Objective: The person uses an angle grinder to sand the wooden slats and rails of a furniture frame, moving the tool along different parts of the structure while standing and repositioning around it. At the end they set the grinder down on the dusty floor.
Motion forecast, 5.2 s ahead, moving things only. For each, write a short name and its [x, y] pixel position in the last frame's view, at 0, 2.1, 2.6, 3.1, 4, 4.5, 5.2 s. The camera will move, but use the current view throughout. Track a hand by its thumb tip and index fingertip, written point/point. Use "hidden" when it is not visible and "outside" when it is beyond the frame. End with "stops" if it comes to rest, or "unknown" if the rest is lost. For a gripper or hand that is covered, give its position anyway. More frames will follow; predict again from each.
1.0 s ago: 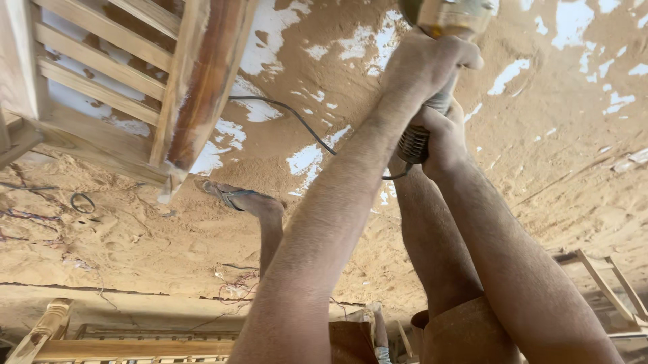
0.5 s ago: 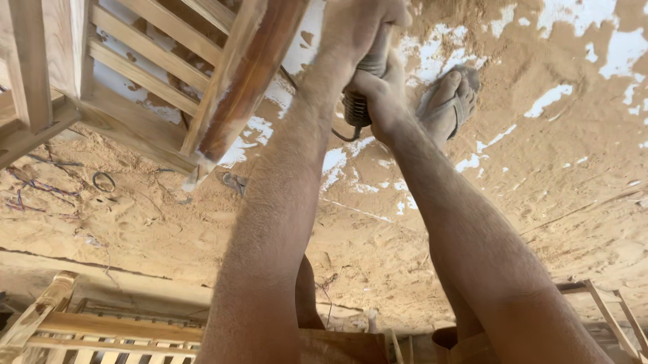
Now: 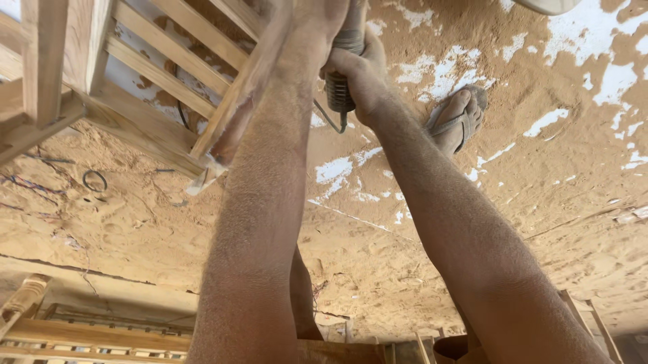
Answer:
corded angle grinder: [349, 35] [399, 47] [375, 35] [358, 48] [308, 110] [426, 47] [356, 85]
right hand: [326, 62]/[330, 37] [378, 77]/[378, 50] [362, 91]/[364, 63] [352, 107]/[353, 84] [344, 168]/[335, 128] [409, 87]/[397, 61] [366, 144]/[360, 116]

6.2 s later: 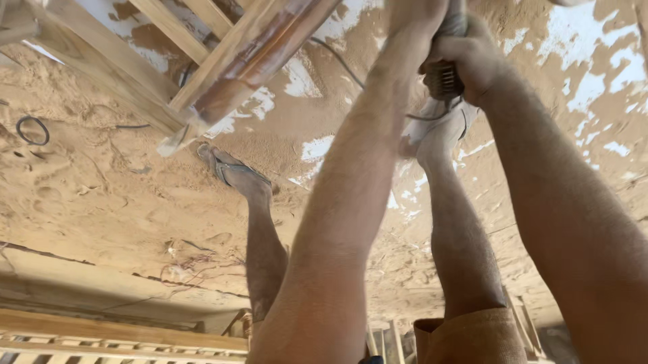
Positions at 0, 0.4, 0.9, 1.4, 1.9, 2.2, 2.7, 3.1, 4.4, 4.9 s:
corded angle grinder: [451, 25] [360, 60] [268, 134] [217, 173] [341, 104] [428, 87] [263, 147] [238, 166] [260, 144] [466, 14]
left hand: outside [377, 58]/[373, 54] [283, 146]/[275, 128] [240, 178]/[237, 165] [360, 106]/[356, 98] [449, 50]/[445, 57] [281, 155]/[275, 144] [259, 170]/[256, 159] [269, 134]/[271, 130] unknown
right hand: [427, 59]/[417, 41] [363, 116]/[359, 99] [279, 187]/[280, 169] [247, 214]/[249, 191] [352, 159]/[350, 135] [403, 116]/[398, 99] [270, 199]/[267, 186] [265, 211]/[270, 189] [290, 183]/[289, 158] [443, 48]/[434, 36]

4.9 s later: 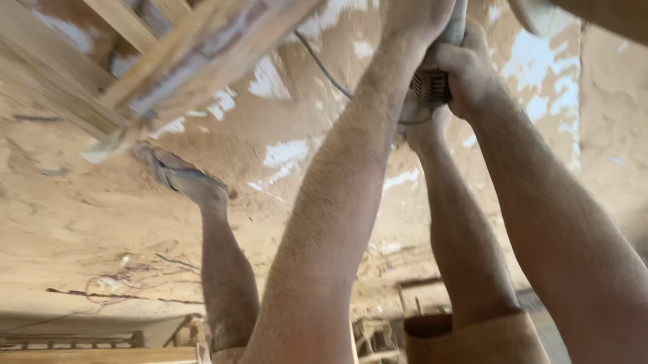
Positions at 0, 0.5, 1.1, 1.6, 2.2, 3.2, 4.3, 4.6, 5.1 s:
corded angle grinder: [451, 30] [430, 44] [399, 56] [384, 72] [325, 78] [268, 107] [209, 134] [190, 148] [141, 172]
right hand: [425, 62]/[416, 48] [404, 83]/[395, 58] [379, 93]/[370, 65] [363, 112]/[355, 82] [322, 142]/[318, 121] [269, 174]/[269, 150] [219, 199]/[220, 170] [203, 210]/[202, 187] [186, 223]/[190, 191]

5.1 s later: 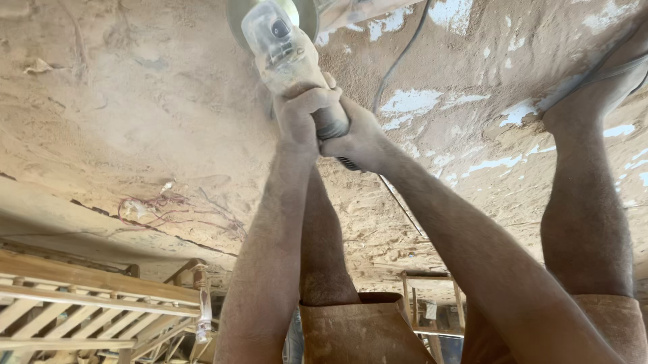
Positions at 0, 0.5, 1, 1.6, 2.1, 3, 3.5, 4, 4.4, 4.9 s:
corded angle grinder: [299, 79] [575, 13] [425, 47] outside outside outside [465, 49] [595, 6] [344, 49] outside
left hand: [337, 92]/[327, 68] [618, 34]/[602, 17] [471, 58]/[459, 32] outside outside [627, 27]/[617, 5] [521, 65]/[508, 44] [628, 54]/[613, 18] [374, 86]/[368, 70] outside
right hand: [324, 150]/[328, 117] [541, 102]/[537, 80] [422, 127]/[421, 103] [630, 56]/[623, 25] outside [547, 92]/[540, 66] [495, 129]/[493, 97] [525, 107]/[517, 86] [336, 152]/[344, 120] outside

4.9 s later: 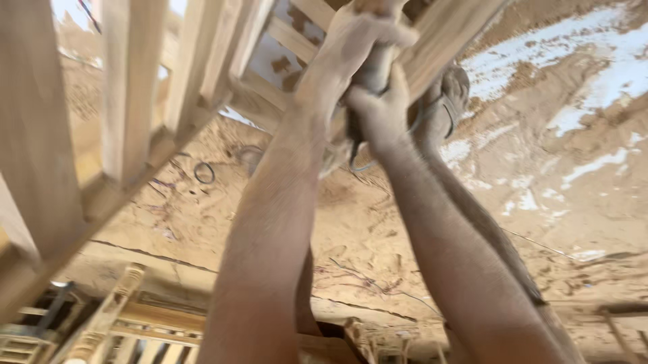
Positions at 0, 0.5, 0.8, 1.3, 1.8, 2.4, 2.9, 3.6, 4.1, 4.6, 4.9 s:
corded angle grinder: [377, 49] [356, 54] [290, 100] [374, 18] [374, 42] [379, 51] [355, 50] [376, 59] [322, 49] [365, 76] [359, 78]
left hand: [400, 48]/[391, 34] [366, 42]/[362, 30] [295, 123]/[295, 112] [400, 10]/outside [398, 36]/[396, 24] [393, 63]/[391, 46] [369, 61]/[367, 38] [387, 75]/[384, 57] [339, 74]/[338, 66] [370, 106]/[370, 79] [365, 104]/[365, 72]
right hand: [352, 92]/[366, 63] [337, 84]/[355, 57] [285, 161]/[310, 139] [345, 44]/[365, 19] [343, 46]/[362, 24] [339, 81]/[356, 61] [317, 78]/[334, 58] [337, 96]/[346, 74] [292, 100]/[317, 72] [324, 121]/[340, 104] [320, 121]/[332, 104]

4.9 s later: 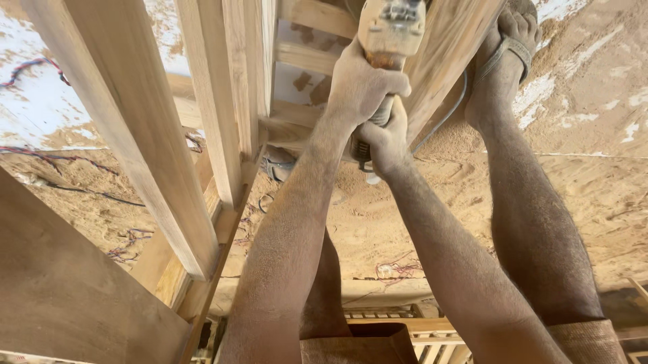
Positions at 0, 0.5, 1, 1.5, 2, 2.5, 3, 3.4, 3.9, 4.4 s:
corded angle grinder: [387, 59] [327, 64] [343, 56] [339, 74] [374, 95] [349, 88] [364, 112] [377, 90] [351, 100] [330, 113]
left hand: [404, 87]/[391, 48] [356, 87]/[347, 70] [383, 83]/[374, 66] [368, 98]/[363, 82] [387, 125]/[378, 93] [365, 125]/[354, 95] [376, 143]/[366, 107] [383, 130]/[371, 85] [366, 134]/[360, 109] [353, 141]/[350, 124]
right hand: [358, 124]/[366, 100] [328, 136]/[332, 104] [346, 131]/[351, 97] [334, 142]/[340, 109] [350, 156]/[356, 137] [323, 154]/[330, 130] [341, 174]/[346, 152] [344, 157]/[348, 132] [330, 166]/[339, 142] [326, 176]/[337, 143]

